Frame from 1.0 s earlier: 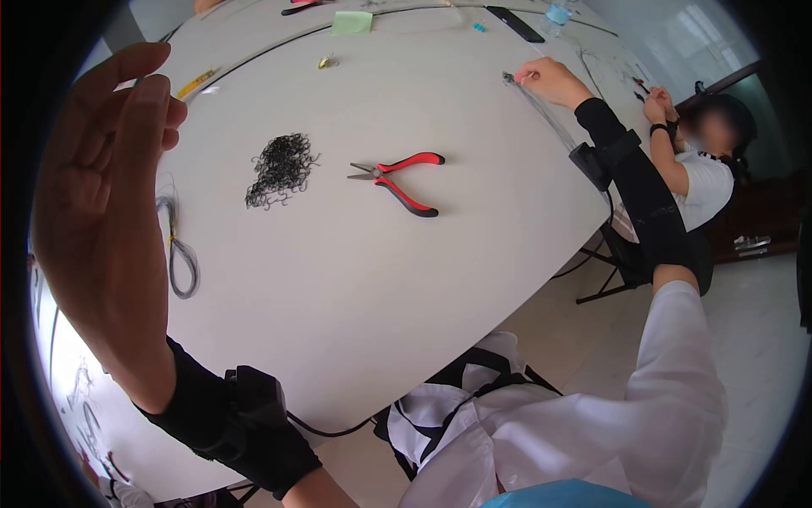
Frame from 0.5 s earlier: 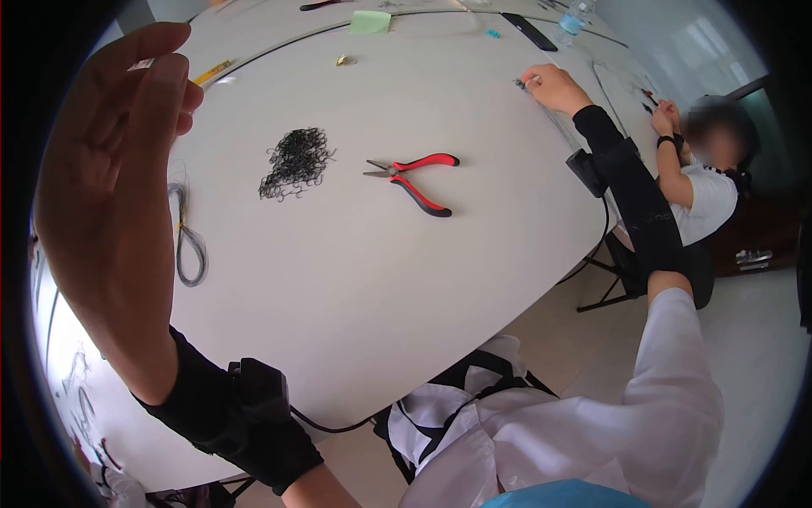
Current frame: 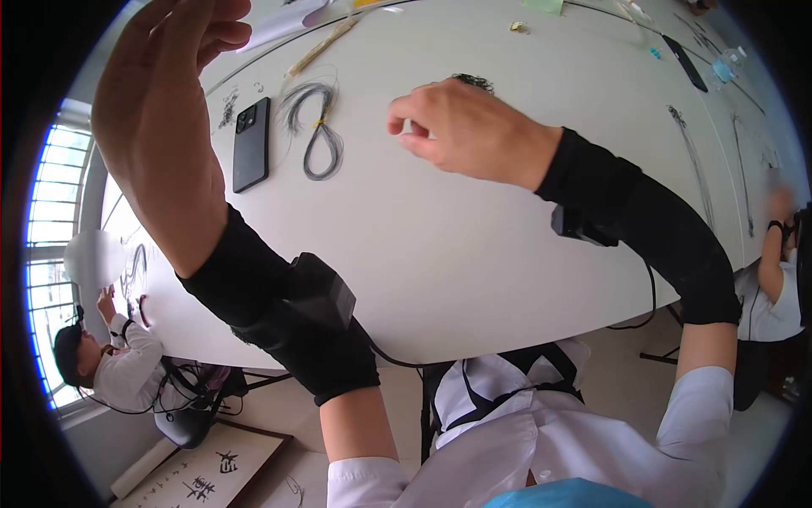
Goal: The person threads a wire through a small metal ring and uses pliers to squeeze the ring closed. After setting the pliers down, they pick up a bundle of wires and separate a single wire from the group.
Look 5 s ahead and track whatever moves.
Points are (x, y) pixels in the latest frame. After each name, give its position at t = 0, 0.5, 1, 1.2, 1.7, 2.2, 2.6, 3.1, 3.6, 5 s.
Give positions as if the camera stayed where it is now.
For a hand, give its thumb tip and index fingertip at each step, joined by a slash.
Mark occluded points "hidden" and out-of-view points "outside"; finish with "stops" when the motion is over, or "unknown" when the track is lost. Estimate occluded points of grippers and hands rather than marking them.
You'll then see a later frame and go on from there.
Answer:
left hand: (195, 8)/outside (294, 119)/(301, 103) (313, 134)/(326, 119) (315, 132)/(328, 119) (312, 132)/(325, 115) (317, 133)/(322, 114) (316, 134)/(322, 113) (316, 135)/(321, 116) (312, 137)/(321, 116) outside
right hand: (410, 134)/(407, 127) (333, 154)/(339, 150) (330, 155)/(337, 149) (336, 154)/(344, 147) (347, 152)/(358, 147) (340, 149)/(349, 144) (341, 165)/(345, 157) (337, 172)/(343, 166) (330, 172)/(338, 167) (568, 68)/(572, 70)

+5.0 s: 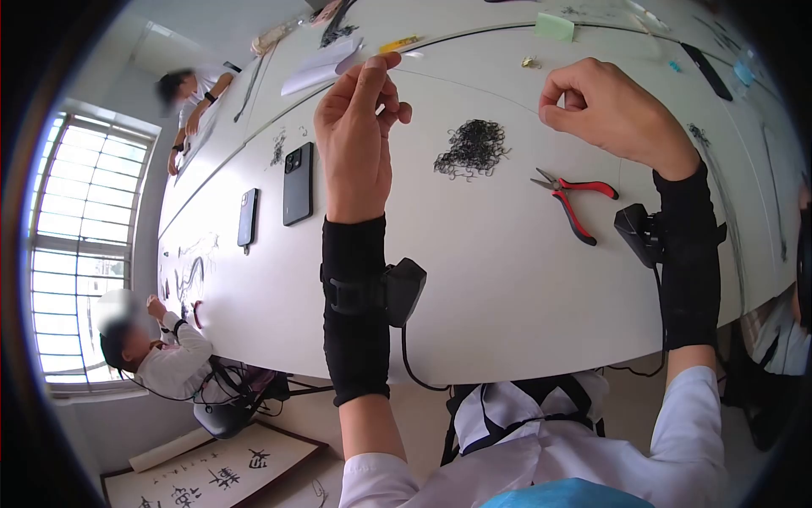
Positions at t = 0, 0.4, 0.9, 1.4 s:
single thin gray wire: (467, 85) (464, 88) (559, 139) (556, 142)
left hand: (379, 61)/(405, 62) (494, 116)/(494, 125) (446, 145)/(448, 133) (451, 136)/(446, 134)
right hand: (550, 114)/(559, 113) (478, 84)/(472, 90) (547, 28)/(540, 47) (532, 44)/(545, 72)

